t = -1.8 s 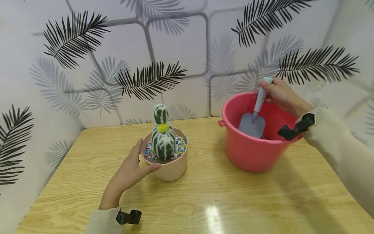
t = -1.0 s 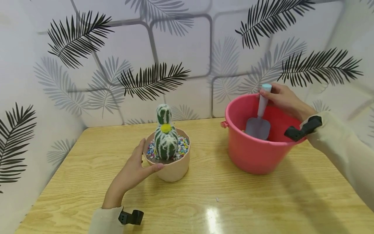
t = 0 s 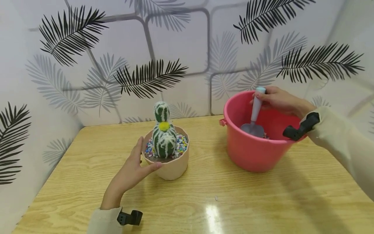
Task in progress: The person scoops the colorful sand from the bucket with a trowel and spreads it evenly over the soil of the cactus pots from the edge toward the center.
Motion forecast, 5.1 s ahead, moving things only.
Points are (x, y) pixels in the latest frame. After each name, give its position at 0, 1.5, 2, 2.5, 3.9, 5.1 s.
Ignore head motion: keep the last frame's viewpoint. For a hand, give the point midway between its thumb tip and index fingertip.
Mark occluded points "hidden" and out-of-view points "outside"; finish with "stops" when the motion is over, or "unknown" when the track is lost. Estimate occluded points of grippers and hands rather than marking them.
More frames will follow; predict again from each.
light blue trowel: (253, 123) (260, 118) (259, 113) (256, 106) (221, 107) (212, 113)
right hand: (247, 98) (257, 91) (263, 84) (263, 79) (229, 80) (221, 86)

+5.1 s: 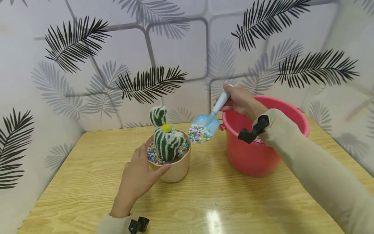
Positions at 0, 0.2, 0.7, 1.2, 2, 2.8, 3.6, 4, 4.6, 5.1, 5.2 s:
light blue trowel: (211, 118) (210, 117) (209, 118) (205, 119) (203, 121) (201, 122) (199, 120) (199, 119) (195, 122) stops
right hand: (220, 91) (220, 91) (220, 92) (216, 92) (215, 94) (212, 93) (208, 91) (205, 87) (200, 89) stops

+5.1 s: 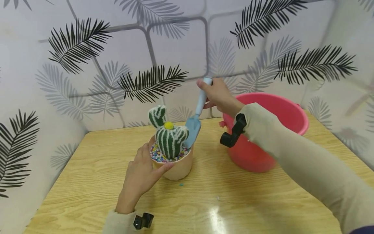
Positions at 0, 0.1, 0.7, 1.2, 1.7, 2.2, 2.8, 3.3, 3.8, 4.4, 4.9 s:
light blue trowel: (196, 118) (195, 120) (198, 117) (195, 118) (195, 120) (196, 119) (195, 122) (195, 122) (195, 120) (215, 107) (244, 95)
right hand: (200, 87) (200, 89) (201, 86) (198, 87) (199, 87) (200, 87) (199, 90) (199, 91) (200, 89) (223, 75) (258, 61)

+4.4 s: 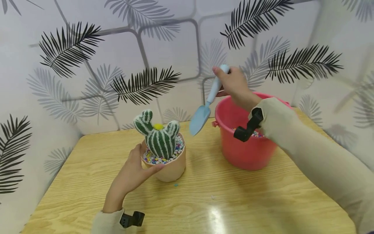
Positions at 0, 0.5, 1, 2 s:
light blue trowel: (206, 107) (235, 95) (257, 96) (254, 121)
right hand: (214, 76) (247, 61) (267, 63) (255, 94)

